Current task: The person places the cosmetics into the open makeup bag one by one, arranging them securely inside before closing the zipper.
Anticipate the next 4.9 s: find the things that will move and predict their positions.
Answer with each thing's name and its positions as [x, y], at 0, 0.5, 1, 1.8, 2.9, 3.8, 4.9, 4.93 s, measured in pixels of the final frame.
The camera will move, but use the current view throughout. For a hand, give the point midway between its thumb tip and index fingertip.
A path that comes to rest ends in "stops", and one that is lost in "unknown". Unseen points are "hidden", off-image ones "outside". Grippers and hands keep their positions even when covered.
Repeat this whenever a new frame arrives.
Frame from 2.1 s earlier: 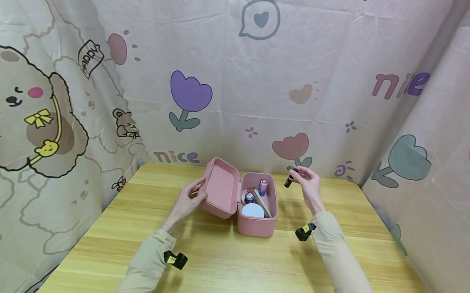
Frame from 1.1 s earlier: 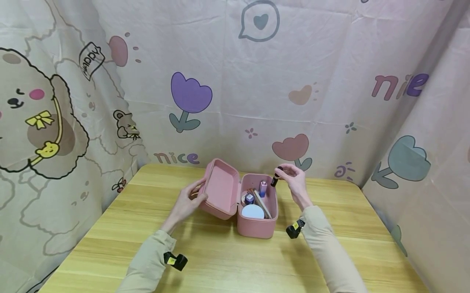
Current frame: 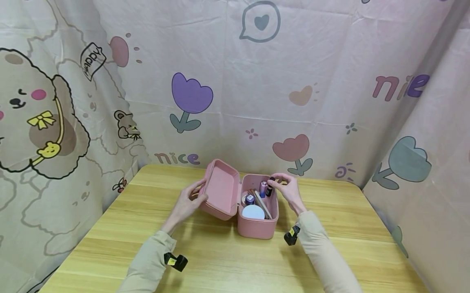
small black cosmetic tube: [269, 189] [269, 191] [266, 194] [259, 194] [258, 189] [266, 193] stops
right hand: [266, 180] [265, 183] [265, 183] [255, 190] [253, 191] [262, 190] [280, 195] [280, 195]

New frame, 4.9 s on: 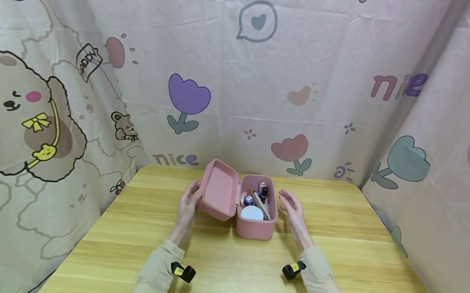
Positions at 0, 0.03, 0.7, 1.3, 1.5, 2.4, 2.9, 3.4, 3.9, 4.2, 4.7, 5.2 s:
left hand: [194, 187] [194, 187] [196, 187] [201, 188] [202, 188] [218, 191] [226, 194] [224, 197] [230, 204] stops
right hand: [279, 195] [279, 196] [275, 202] [274, 203] [275, 203] [275, 203] [276, 201] [280, 196] [276, 198] [274, 199] [268, 203] [264, 206]

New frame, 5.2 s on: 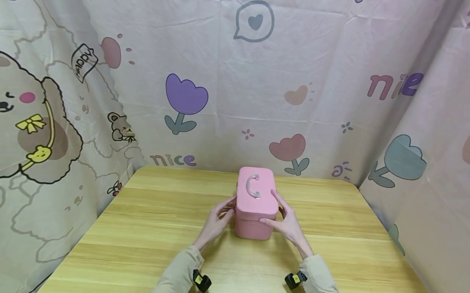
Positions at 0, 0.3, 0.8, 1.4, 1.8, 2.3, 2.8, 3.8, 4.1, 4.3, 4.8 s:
left hand: [230, 205] [230, 208] [230, 210] [228, 211] [228, 214] [229, 221] [231, 228] [248, 233] [248, 233] [248, 234] [242, 223]

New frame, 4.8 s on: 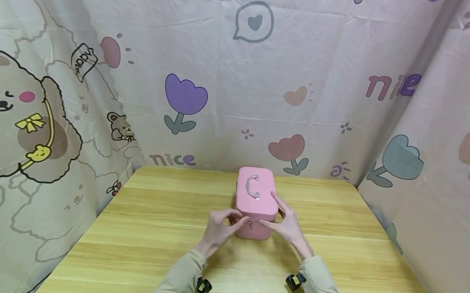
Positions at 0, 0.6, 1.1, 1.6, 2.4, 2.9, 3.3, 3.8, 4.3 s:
left hand: [241, 223] [237, 204] [237, 201] stops

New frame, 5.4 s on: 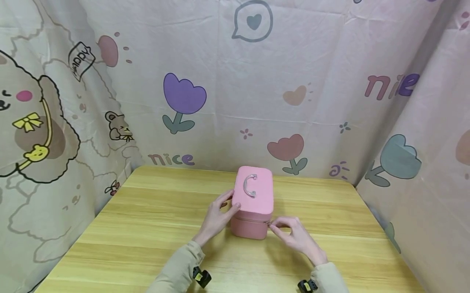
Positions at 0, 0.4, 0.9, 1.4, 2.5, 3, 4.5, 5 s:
left hand: [232, 198] [224, 195] [225, 194] [226, 195] [225, 195] [223, 194] [220, 190] [221, 190]
right hand: [266, 231] [253, 233] [241, 233] [244, 233] [256, 227] [251, 230] [241, 227] [244, 227]

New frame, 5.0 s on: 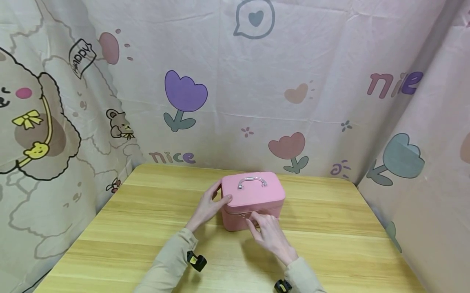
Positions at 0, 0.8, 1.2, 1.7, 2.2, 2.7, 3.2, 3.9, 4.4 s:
right hand: [245, 226] [266, 223] [265, 223] [261, 223] [257, 225] [257, 225] [263, 226] [281, 226] [276, 223]

